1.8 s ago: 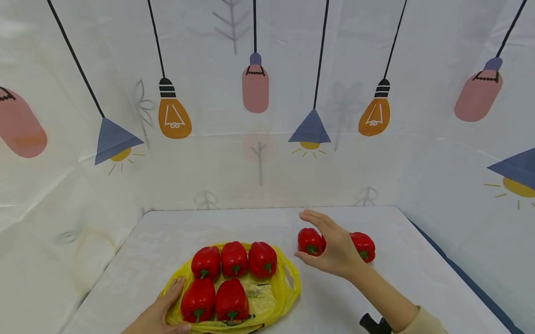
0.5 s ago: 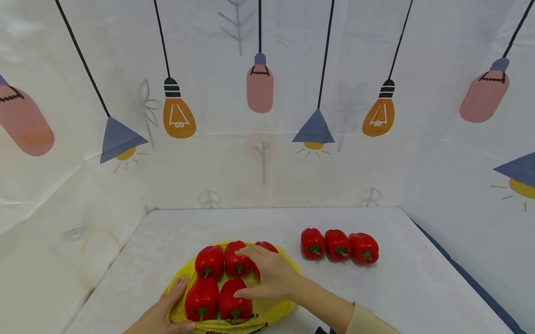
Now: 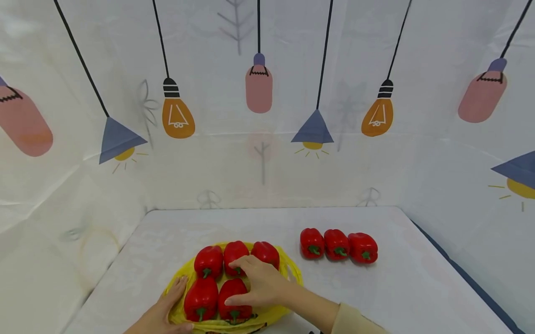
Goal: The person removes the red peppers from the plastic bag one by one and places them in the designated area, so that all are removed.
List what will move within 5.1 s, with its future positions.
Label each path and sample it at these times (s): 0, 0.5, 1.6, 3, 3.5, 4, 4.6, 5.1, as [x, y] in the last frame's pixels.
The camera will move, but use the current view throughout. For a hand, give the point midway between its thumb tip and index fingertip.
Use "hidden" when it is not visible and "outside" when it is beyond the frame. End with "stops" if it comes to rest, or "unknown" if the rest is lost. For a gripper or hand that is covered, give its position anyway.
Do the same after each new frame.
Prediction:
red bell pepper: [234, 300] [232, 298] [246, 263] [281, 247] [298, 245] [319, 244] [336, 245] [339, 253]
right hand: [226, 286] [220, 302] [237, 265] [273, 250] [290, 248] [311, 248] [329, 248] [332, 259]

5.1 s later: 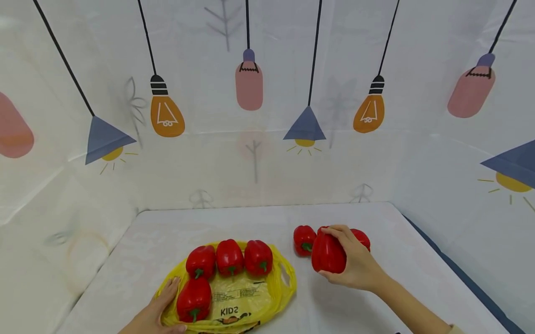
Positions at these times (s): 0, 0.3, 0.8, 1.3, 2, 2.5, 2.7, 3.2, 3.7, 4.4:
red bell pepper: [329, 251] [323, 262] [318, 273] [318, 275] [316, 280] stops
right hand: [324, 257] [318, 266] [311, 277] [311, 271] [308, 252] [290, 252] [280, 252] [255, 259] [232, 268] [206, 279]

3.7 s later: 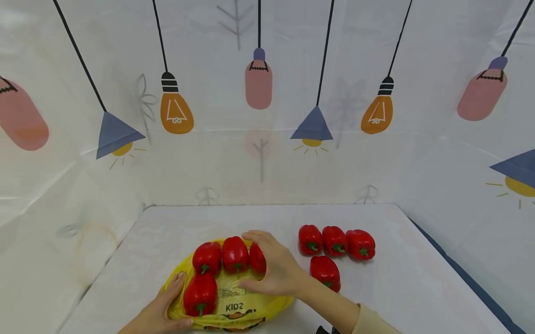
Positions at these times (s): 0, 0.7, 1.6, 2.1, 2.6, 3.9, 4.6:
red bell pepper: [201, 295] [201, 295] [201, 295] [196, 293] [196, 295] [229, 264] [256, 255]
right hand: [239, 264] [214, 274] [189, 286] [185, 298] [187, 300] [220, 265] [250, 255]

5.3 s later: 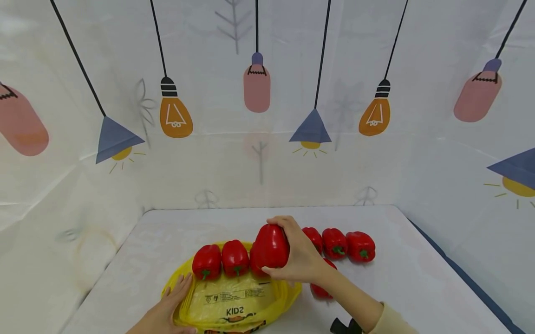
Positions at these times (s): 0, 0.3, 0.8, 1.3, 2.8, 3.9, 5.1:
red bell pepper: [270, 250] [277, 248] [294, 244] [313, 243] [357, 249] [354, 276] [351, 276]
right hand: [265, 249] [271, 250] [290, 247] [309, 247] [354, 253] [348, 279] [349, 262]

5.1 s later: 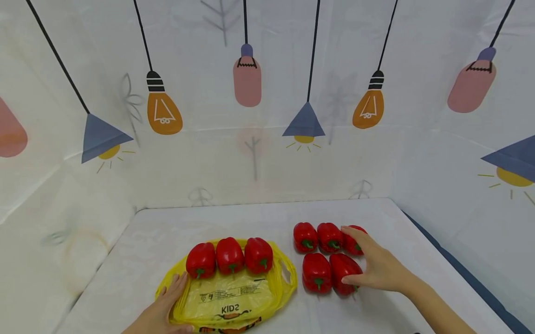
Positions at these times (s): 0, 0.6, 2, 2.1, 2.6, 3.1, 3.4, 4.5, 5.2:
right hand: [344, 257] [331, 243] [278, 241] [275, 242] [259, 240] [252, 244] [252, 252] [247, 263] [254, 248]

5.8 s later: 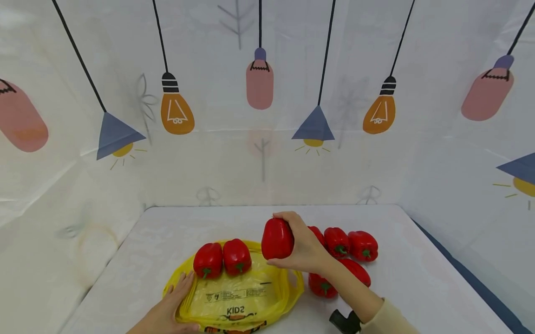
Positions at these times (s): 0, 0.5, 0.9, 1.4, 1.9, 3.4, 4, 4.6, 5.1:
red bell pepper: [278, 239] [282, 240] [291, 238] [304, 235] [312, 234] [365, 243] [382, 247] [388, 260] [380, 278]
right hand: [271, 241] [275, 241] [283, 239] [296, 237] [305, 236] [360, 245] [377, 251] [385, 264] [375, 282]

